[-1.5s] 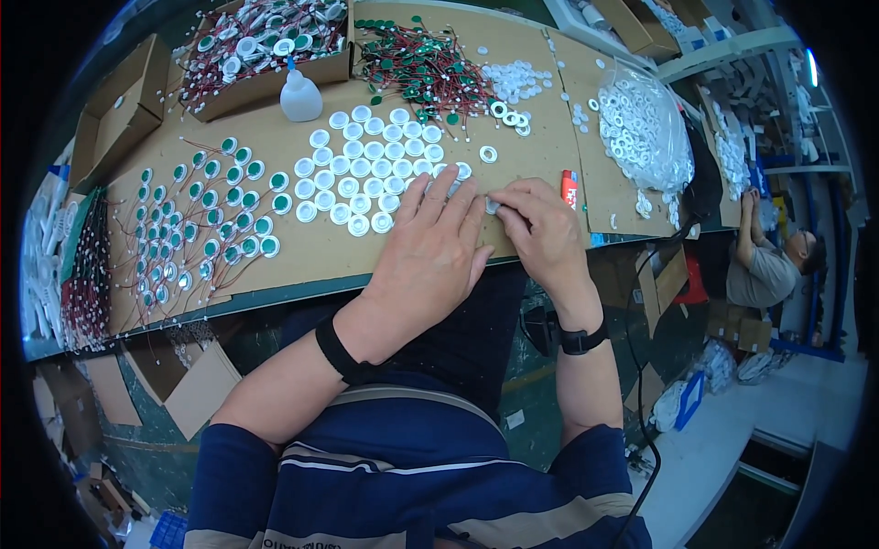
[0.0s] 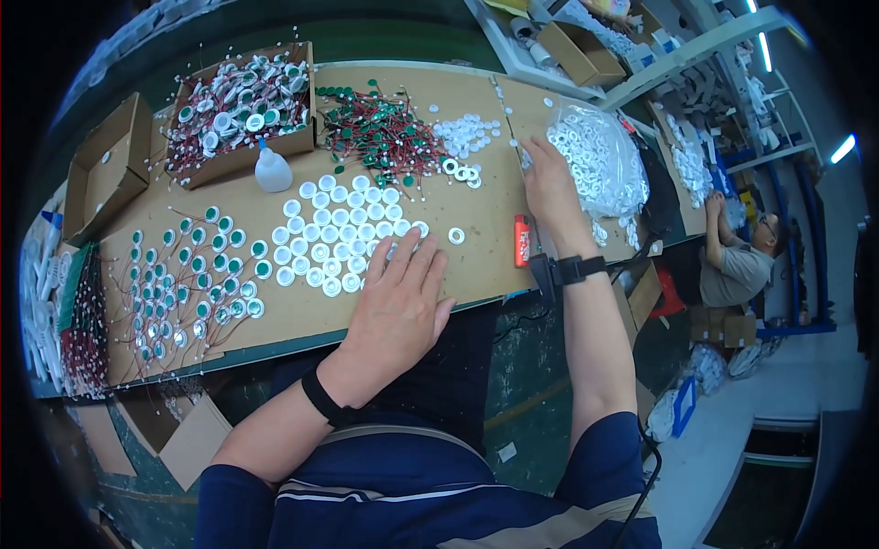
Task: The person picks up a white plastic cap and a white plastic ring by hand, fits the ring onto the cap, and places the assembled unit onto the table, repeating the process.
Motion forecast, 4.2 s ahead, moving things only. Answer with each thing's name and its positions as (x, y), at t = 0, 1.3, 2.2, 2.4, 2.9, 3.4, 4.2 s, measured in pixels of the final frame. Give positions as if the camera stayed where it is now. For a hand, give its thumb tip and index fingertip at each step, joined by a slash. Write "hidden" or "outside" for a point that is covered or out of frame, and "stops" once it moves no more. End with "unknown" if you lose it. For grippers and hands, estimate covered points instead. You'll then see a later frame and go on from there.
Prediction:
white plastic ring: (456, 236) (456, 236) (456, 236) (456, 236) (445, 248) (437, 253) (440, 266)
small white plastic cap: hidden (506, 214) (476, 254) (477, 254) (465, 231) (456, 241) (448, 254)
right hand: (531, 165)/(523, 141) (506, 217)/(500, 196) (482, 258)/(469, 236) (482, 261)/(474, 241) (468, 235)/(462, 221) (462, 244)/(455, 232) (456, 257)/(445, 246)

